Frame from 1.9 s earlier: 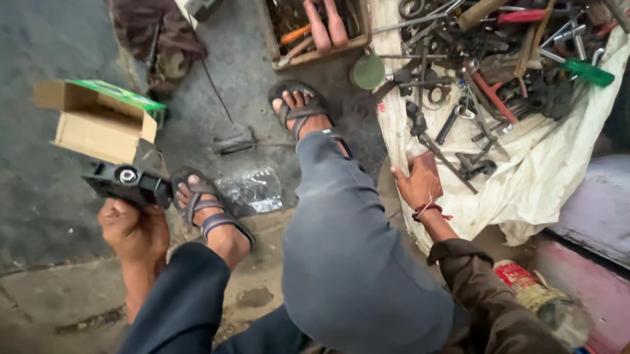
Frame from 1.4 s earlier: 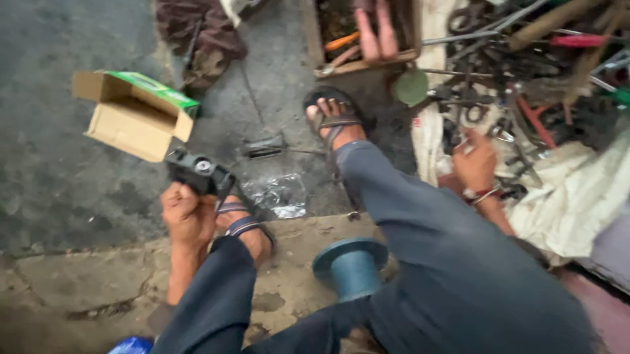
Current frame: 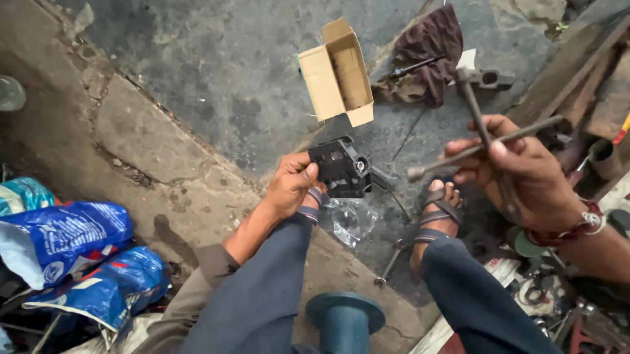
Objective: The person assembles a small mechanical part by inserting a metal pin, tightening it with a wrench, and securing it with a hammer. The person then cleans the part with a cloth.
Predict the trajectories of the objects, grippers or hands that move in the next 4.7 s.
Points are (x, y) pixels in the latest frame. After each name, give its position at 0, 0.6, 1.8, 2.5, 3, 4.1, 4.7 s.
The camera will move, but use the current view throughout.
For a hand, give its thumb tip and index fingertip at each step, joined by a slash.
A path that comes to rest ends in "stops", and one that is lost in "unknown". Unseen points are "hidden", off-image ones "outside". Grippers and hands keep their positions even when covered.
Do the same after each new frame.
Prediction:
black bicycle pedal: (340, 168) (343, 165) (333, 177) (351, 190) (357, 193) (358, 190) (347, 180)
cross-shaped socket wrench: (489, 146) (478, 186) (477, 167) (490, 177) (446, 190) (512, 196) (453, 171)
left hand: (315, 167)/(333, 161) (317, 163)/(334, 160) (314, 169)/(331, 169) (330, 177)/(345, 183) (334, 180)/(346, 190) (335, 178)/(346, 188) (329, 172)/(329, 183)
right hand: (498, 146)/(479, 128) (479, 201)/(465, 187) (484, 144)/(475, 137) (518, 179)/(497, 170) (506, 194)/(485, 186) (491, 194)/(465, 196) (466, 186)/(449, 170)

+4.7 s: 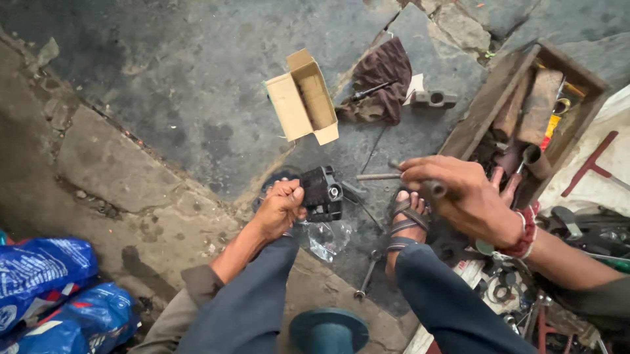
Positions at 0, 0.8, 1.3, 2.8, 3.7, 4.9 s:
black bicycle pedal: (321, 194) (320, 189) (320, 191) (319, 190) (323, 195) (330, 204)
cross-shaped socket wrench: (413, 176) (423, 162) (423, 166) (421, 179) (413, 186) (405, 197)
left hand: (303, 187)/(303, 197) (302, 184)/(310, 193) (302, 185)/(314, 192) (300, 182)/(305, 194) (301, 188)/(314, 192) (309, 198)/(314, 202)
right hand: (427, 191)/(411, 176) (444, 143)/(441, 137) (438, 146)/(434, 138) (423, 170)/(405, 174) (417, 195)/(408, 179) (426, 211)/(421, 189)

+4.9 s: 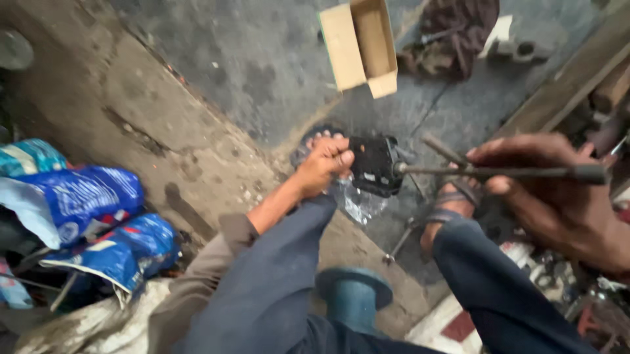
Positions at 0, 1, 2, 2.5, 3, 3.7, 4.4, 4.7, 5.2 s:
black bicycle pedal: (375, 164) (391, 184) (395, 176) (397, 173) (394, 170) (393, 172) (390, 171) (387, 164) (388, 159)
cross-shaped socket wrench: (474, 171) (478, 206) (509, 177) (521, 172) (510, 172) (506, 178) (500, 184) (496, 175) (514, 151)
left hand: (353, 156)/(357, 160) (376, 169)/(372, 176) (363, 182)/(384, 169) (368, 180)/(383, 169) (366, 178)/(378, 173) (365, 178)/(377, 174) (367, 176)/(377, 172) (364, 172)/(375, 169) (366, 161)/(375, 145)
right hand: (500, 191)/(498, 164) (511, 215)/(506, 196) (586, 186)/(563, 166) (571, 178)/(562, 157) (548, 180)/(566, 172) (530, 192)/(550, 172) (524, 196)/(550, 177) (495, 184)/(506, 160) (519, 155)/(518, 143)

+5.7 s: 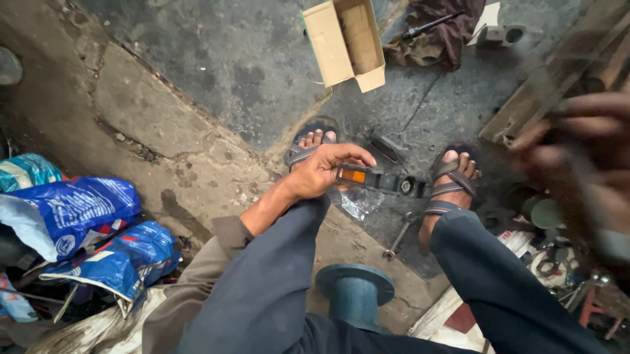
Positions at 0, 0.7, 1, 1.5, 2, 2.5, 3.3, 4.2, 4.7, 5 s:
black bicycle pedal: (379, 180) (397, 169) (396, 166) (428, 146) (429, 145) (421, 145) (416, 160) (416, 149) (416, 159) (412, 152)
cross-shaped socket wrench: (561, 133) (464, 171) (466, 166) (496, 147) (486, 145) (490, 150) (502, 145) (505, 158) (491, 165) (501, 155)
left hand: (358, 177)/(373, 163) (354, 173)/(375, 145) (360, 171)/(377, 141) (375, 171)/(369, 152) (375, 156)/(378, 152) (365, 140)/(363, 166) (364, 146)/(356, 169) (359, 141)/(351, 166) stops
right hand: (517, 167)/(524, 136) (429, 195)/(452, 170) (429, 189)/(456, 165) (464, 154)/(486, 143) (467, 152)/(485, 142) (475, 145)/(483, 146) (480, 147)/(494, 143) (466, 179)/(498, 156) (454, 178)/(485, 156) (479, 153)/(495, 152)

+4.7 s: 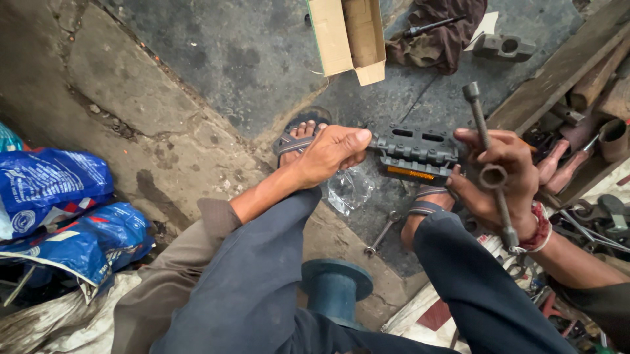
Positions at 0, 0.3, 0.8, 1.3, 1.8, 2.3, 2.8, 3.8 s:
black bicycle pedal: (416, 154) (413, 147) (414, 146) (411, 155) (412, 144) (412, 147) (415, 143) (419, 138)
cross-shaped socket wrench: (490, 165) (499, 156) (493, 160) (499, 156) (492, 154) (490, 167) (511, 159) (465, 126)
left hand: (362, 132)/(351, 160) (359, 129)/(348, 158) (358, 129)/(348, 160) (358, 132)/(349, 160) (357, 127)/(348, 160) (359, 129)/(350, 160) (355, 130)/(348, 159) (376, 136)/(362, 158)
right hand: (452, 176)/(486, 156) (478, 153)/(493, 153) (443, 182)/(486, 151) (488, 142)/(492, 148) (445, 184)/(487, 152) (448, 176)/(482, 165) (479, 174)/(501, 153) (438, 138)/(461, 135)

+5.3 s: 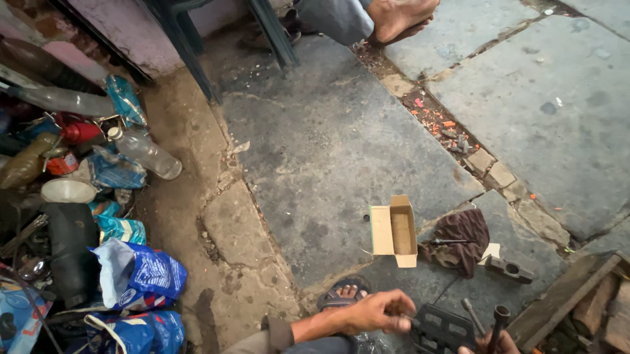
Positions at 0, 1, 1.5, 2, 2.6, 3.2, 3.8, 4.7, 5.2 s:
black bicycle pedal: (443, 329) (434, 325) (489, 319) (488, 319) (547, 351) (556, 334) (468, 328) (451, 331) (448, 330)
cross-shaped socket wrench: (489, 339) (485, 344) (540, 341) (536, 336) outside outside (511, 328) (497, 329) (496, 330)
silver open-end spanner: outside outside outside outside outside outside (404, 254) (400, 269) (400, 278)
left hand: (403, 320)/(404, 316) (401, 315)/(399, 309) (342, 250)/(338, 247) outside outside outside (405, 255)/(411, 258) (407, 278)/(408, 281) (410, 291)/(416, 288)
right hand: (461, 333)/(485, 336) (456, 339)/(476, 343) (507, 334)/(532, 338) (514, 341)/(534, 346) outside outside/(596, 346) (500, 335)/(509, 328) (476, 335)/(491, 332) (475, 340)/(493, 336)

